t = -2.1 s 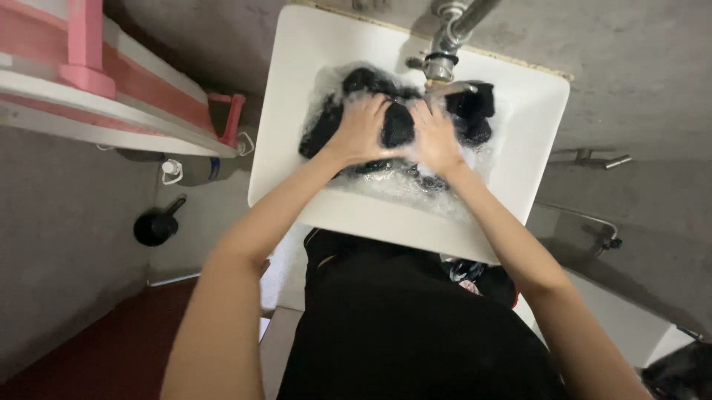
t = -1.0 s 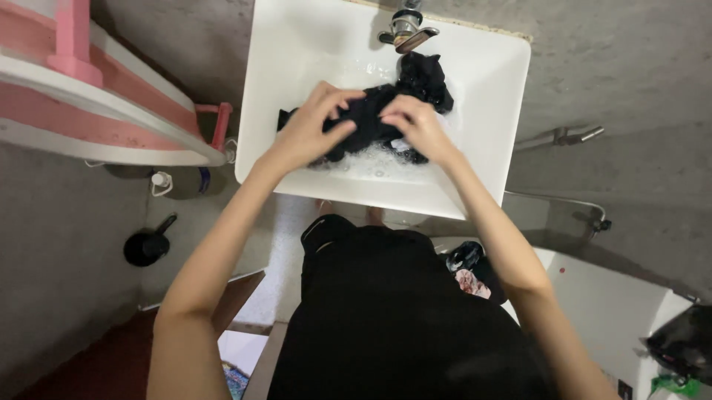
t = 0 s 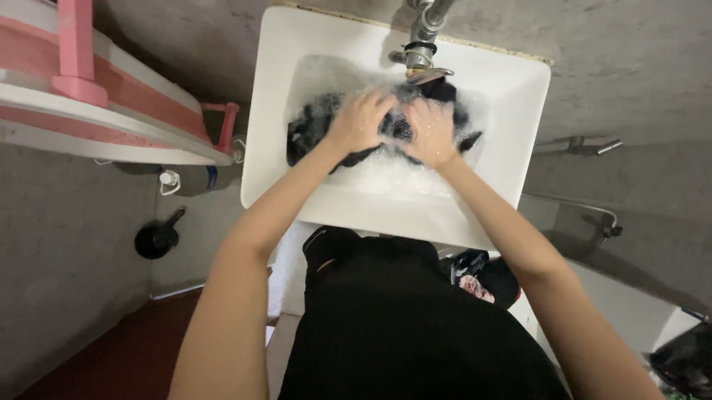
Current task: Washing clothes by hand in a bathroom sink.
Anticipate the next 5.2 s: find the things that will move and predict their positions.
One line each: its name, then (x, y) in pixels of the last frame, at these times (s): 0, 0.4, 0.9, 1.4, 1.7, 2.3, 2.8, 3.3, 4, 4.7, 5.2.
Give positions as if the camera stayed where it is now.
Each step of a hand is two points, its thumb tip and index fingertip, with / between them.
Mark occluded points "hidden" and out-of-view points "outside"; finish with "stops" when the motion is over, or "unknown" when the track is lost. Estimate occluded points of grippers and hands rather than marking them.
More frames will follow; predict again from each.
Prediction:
wet black garment: (392, 122) (394, 116) (415, 164) (396, 138) (389, 126) (396, 133) (390, 131) (390, 130) (392, 121) (397, 135) (389, 122)
left hand: (392, 140)/(393, 98) (389, 132)/(388, 97) (422, 155)/(412, 140) (410, 187)/(403, 176) (409, 165)/(402, 153) (393, 98)/(400, 121) (340, 86)/(335, 78) (349, 75)/(356, 73) (416, 153)/(412, 142) (362, 82)/(359, 68) (331, 84)/(327, 69)
right hand: (390, 142)/(407, 101) (409, 134)/(414, 100) (456, 147)/(460, 142) (419, 169)/(428, 166) (417, 151)/(421, 147) (408, 92)/(406, 98) (354, 97)/(357, 93) (359, 73)/(362, 79) (420, 160)/(426, 150) (389, 100)/(389, 104) (340, 91)/(343, 81)

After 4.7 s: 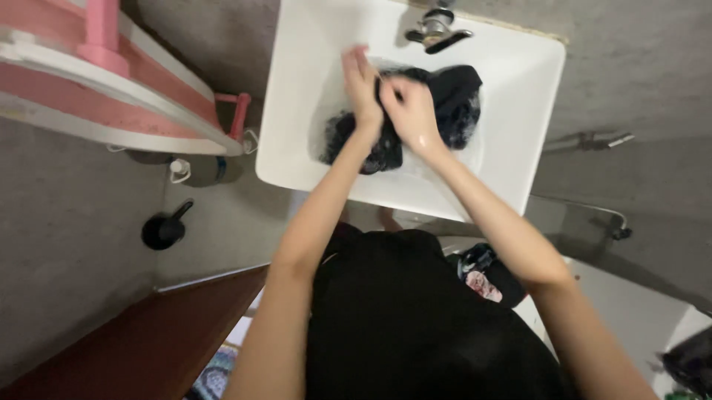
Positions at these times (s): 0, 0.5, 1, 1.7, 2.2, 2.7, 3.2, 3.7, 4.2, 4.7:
wet black garment: (403, 117) (394, 106) (385, 116) (389, 103) (383, 109) (391, 115) (380, 118) (395, 113) (399, 117) (391, 112)
left hand: (369, 65)/(367, 51) (339, 66)/(335, 52) (367, 57)/(369, 47) (414, 138)/(410, 117) (394, 77)/(403, 92) (349, 76)/(345, 65) (350, 65)/(363, 70) (418, 176)/(425, 164) (410, 88)/(410, 98) (374, 63)/(383, 75)
right hand: (395, 79)/(395, 85) (348, 75)/(350, 65) (380, 95)/(387, 101) (424, 126)/(428, 119) (404, 72)/(406, 80) (357, 81)/(360, 69) (377, 71)/(375, 74) (441, 172)/(446, 154) (436, 85)/(433, 92) (401, 85)/(402, 94)

